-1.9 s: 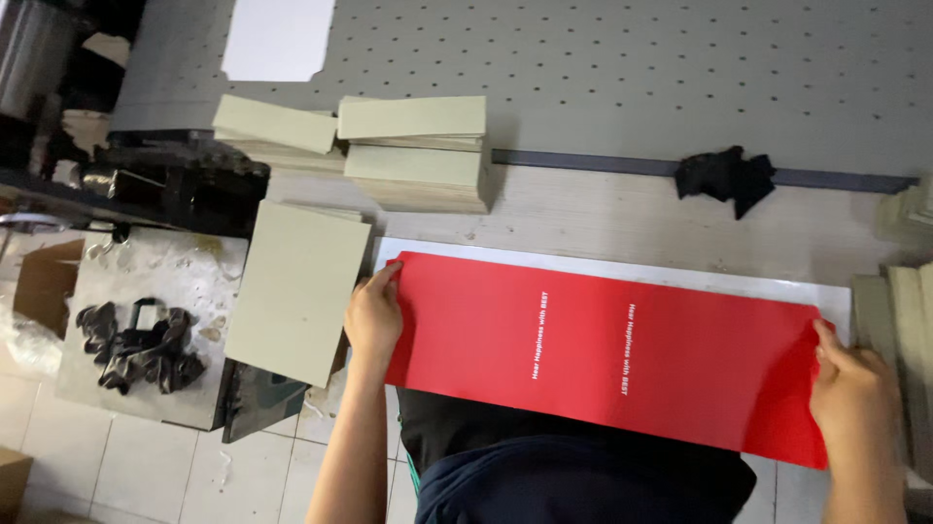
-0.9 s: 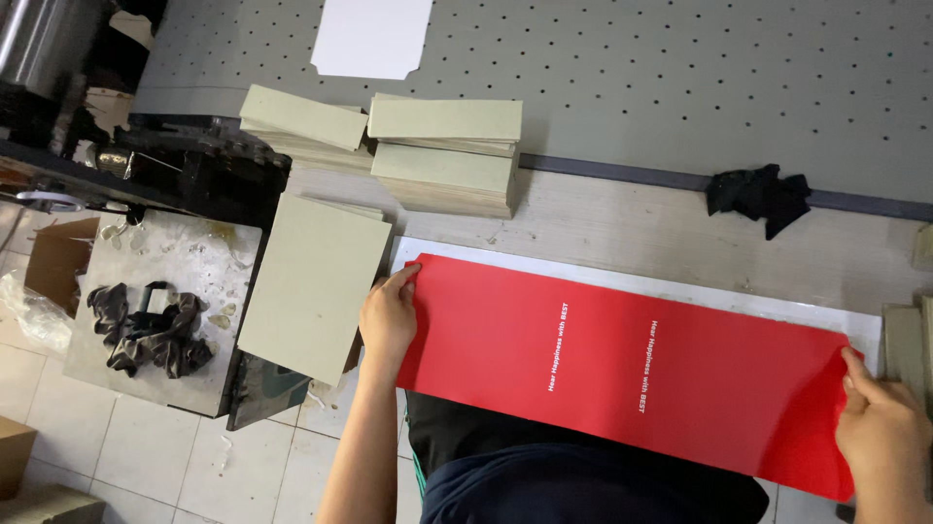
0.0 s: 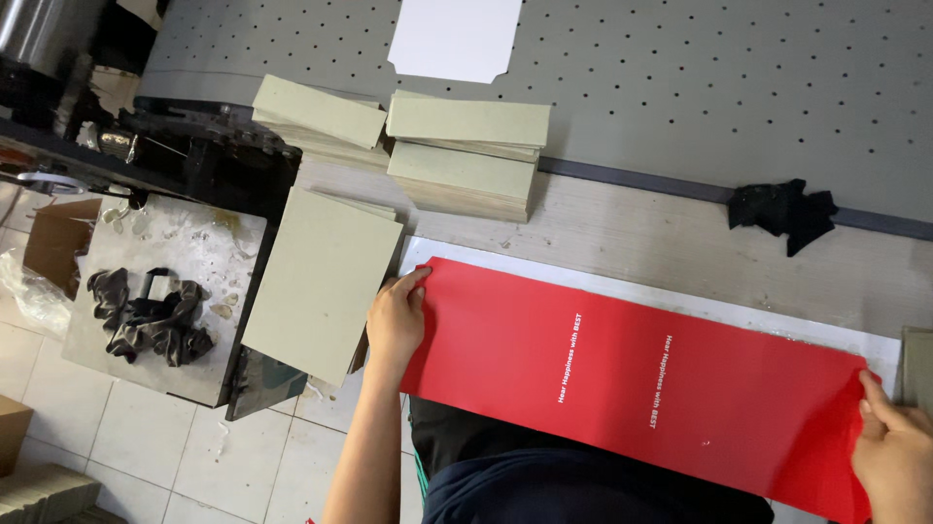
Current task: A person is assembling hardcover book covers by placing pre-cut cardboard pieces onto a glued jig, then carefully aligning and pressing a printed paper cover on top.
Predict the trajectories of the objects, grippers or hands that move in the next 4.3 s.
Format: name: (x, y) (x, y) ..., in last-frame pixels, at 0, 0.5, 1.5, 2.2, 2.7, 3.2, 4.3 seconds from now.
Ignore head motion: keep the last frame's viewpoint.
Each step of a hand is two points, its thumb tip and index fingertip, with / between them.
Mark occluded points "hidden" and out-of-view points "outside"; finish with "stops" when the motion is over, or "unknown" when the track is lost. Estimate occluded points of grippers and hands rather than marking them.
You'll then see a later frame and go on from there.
left hand: (413, 292)/(427, 269) (413, 294)/(427, 271) (410, 295)/(425, 271) (416, 295)/(424, 274) (439, 290)/(446, 272) (499, 301)/(467, 257) (505, 355)/(496, 310)
right hand: (872, 407)/(867, 377) (877, 409)/(867, 380) (870, 407)/(868, 380) (852, 401)/(852, 379) (849, 393)/(895, 355) (742, 374)/(791, 338) (721, 411)/(770, 378)

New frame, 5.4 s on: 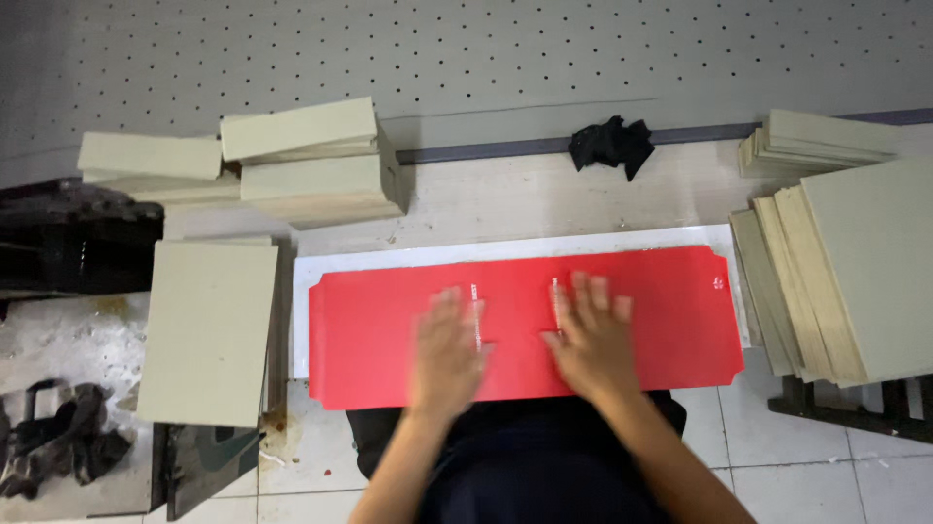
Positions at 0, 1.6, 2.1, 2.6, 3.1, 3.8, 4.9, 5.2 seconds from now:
red printed paper cover: (522, 327) (560, 74) outside outside outside hidden hidden hidden
large grey cardboard panel: (879, 269) (879, 269) (879, 269) (908, 263) (644, 339) (632, 321) stops
large grey cardboard panel: (208, 332) (208, 332) (208, 332) (208, 332) (208, 332) (208, 332) (412, 346) (413, 340)
left hand: (490, 344)/(477, 301) (253, 66)/outside (431, 313)/(425, 260) (428, 327)/(417, 291) (427, 328)/(425, 299) (432, 328)/(426, 297) (270, 391)/(303, 357) (351, 387)/(344, 363)
right hand: (545, 335)/(557, 289) outside (816, 233)/(890, 205) (912, 308)/(910, 266) (661, 393)/(637, 381) (641, 369)/(619, 363) (432, 407)/(402, 404) (426, 404)/(397, 394)

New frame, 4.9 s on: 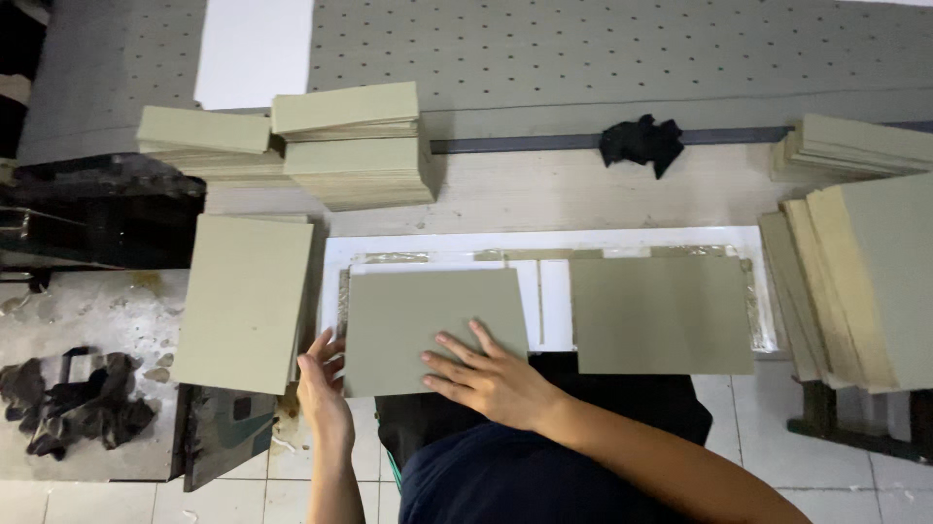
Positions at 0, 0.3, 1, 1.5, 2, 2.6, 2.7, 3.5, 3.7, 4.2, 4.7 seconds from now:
narrow grey cardboard spine strip: (351, 157) (351, 157) (351, 157) (351, 157) (319, 183) (559, 320) (558, 319) (554, 312) stops
narrow grey cardboard spine strip: hidden hidden hidden hidden hidden (352, 157) (352, 157) (352, 157) (352, 157) (346, 161) (549, 297)
left hand: (301, 357)/(330, 331) (377, 360)/(371, 336) (404, 329)/(399, 307) (398, 330)/(395, 307) (371, 329)/(383, 303) (504, 328)/(525, 313) (533, 329)/(552, 313) (548, 317)/(555, 294) (543, 313)/(547, 289) (465, 356)/(481, 330) (462, 340)/(474, 321)
right hand: (454, 383)/(425, 378) (446, 385)/(419, 373) (436, 375)/(418, 365) (406, 233)/(386, 223) (399, 204)/(363, 196) (580, 353)/(577, 338) (576, 349)/(574, 336) (571, 345)/(574, 340) (558, 280)/(546, 240) (413, 171)/(377, 170) (574, 343)/(559, 316)

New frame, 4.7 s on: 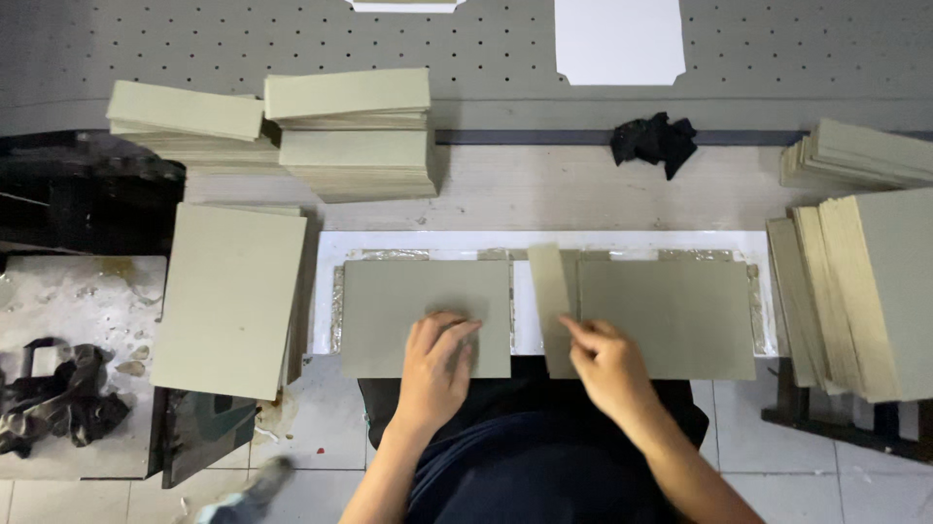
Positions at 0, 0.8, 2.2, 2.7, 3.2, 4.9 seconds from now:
red printed paper cover: (620, 38) (620, 38) (620, 38) outside outside hidden
narrow grey cardboard spine strip: (553, 298) (523, 314) (518, 338) stops
left hand: (465, 345)/(477, 325) (523, 320)/(531, 294) (528, 317)/(527, 289) (527, 316)/(526, 288) (529, 313)/(529, 287) (464, 295)/(459, 266)
right hand: (576, 345)/(561, 317) (524, 344)/(530, 359) (740, 79)/(760, 33) (773, 84)/(822, 12) (827, 67)/(874, 16) unknown

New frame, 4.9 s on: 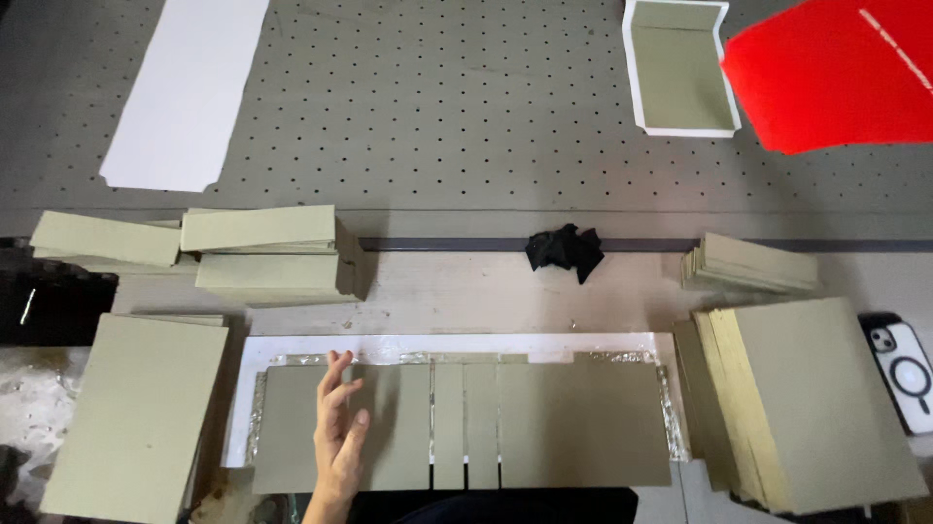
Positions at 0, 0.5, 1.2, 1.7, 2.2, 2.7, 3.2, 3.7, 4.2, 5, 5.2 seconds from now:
red printed paper cover: hidden hidden (463, 461) (468, 435) (470, 429) (473, 430) (482, 431) (482, 428) (466, 428) stops
left hand: (370, 414)/(369, 383) (534, 228)/(504, 193) (210, 431)/(230, 400) (245, 421)/(268, 381) (250, 416)/(273, 374) (253, 429)/(280, 379) (255, 417)/(277, 376) (256, 417)/(279, 375) (262, 420)/(278, 376) (455, 382)/(433, 334) (354, 372)/(315, 336)

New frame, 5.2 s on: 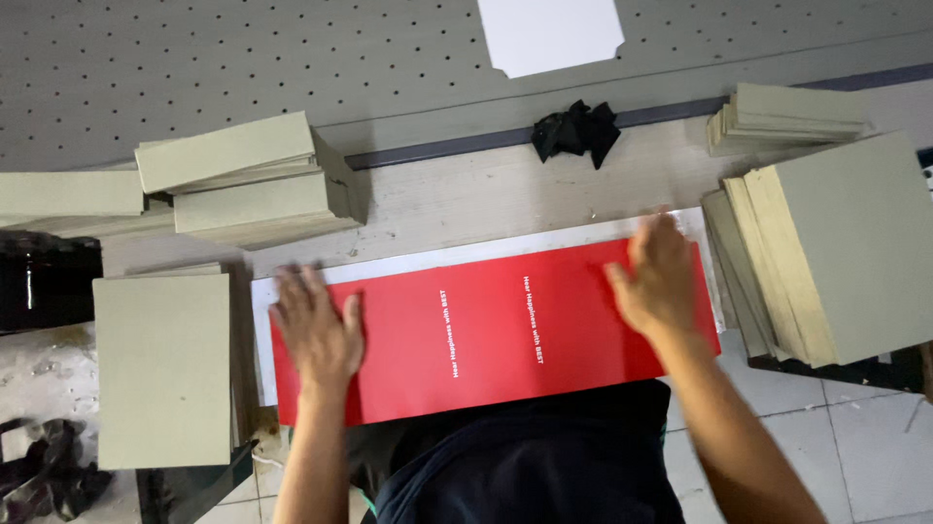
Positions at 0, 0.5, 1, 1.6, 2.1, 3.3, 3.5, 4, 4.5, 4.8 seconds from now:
red printed paper cover: (493, 329) (494, 330) (492, 328) (489, 324) (485, 327) (494, 325) (497, 327) (521, 243) outside outside
large grey cardboard panel: hidden hidden hidden hidden hidden hidden hidden (720, 208) outside outside
large grey cardboard panel: hidden hidden hidden hidden hidden hidden hidden (327, 280) outside outside
narrow grey cardboard spine strip: hidden hidden hidden hidden hidden hidden hidden (561, 237) outside outside
narrow grey cardboard spine strip: hidden hidden hidden hidden hidden hidden hidden (514, 246) outside outside
left hand: (363, 295)/(314, 264) (437, 284)/(428, 241) (485, 295)/(476, 253) (402, 325)/(359, 291) (487, 296)/(480, 254) (322, 431)/(322, 388) (294, 423)/(295, 414) (151, 334)/(114, 325) (297, 161)/outside (382, 359)/(362, 320)
right hand: (604, 268)/(632, 221) (495, 272)/(508, 244) (488, 351)/(499, 295) (559, 292)/(599, 237) (471, 375)/(491, 310) (656, 370)/(650, 357) (677, 357)/(671, 358) unknown

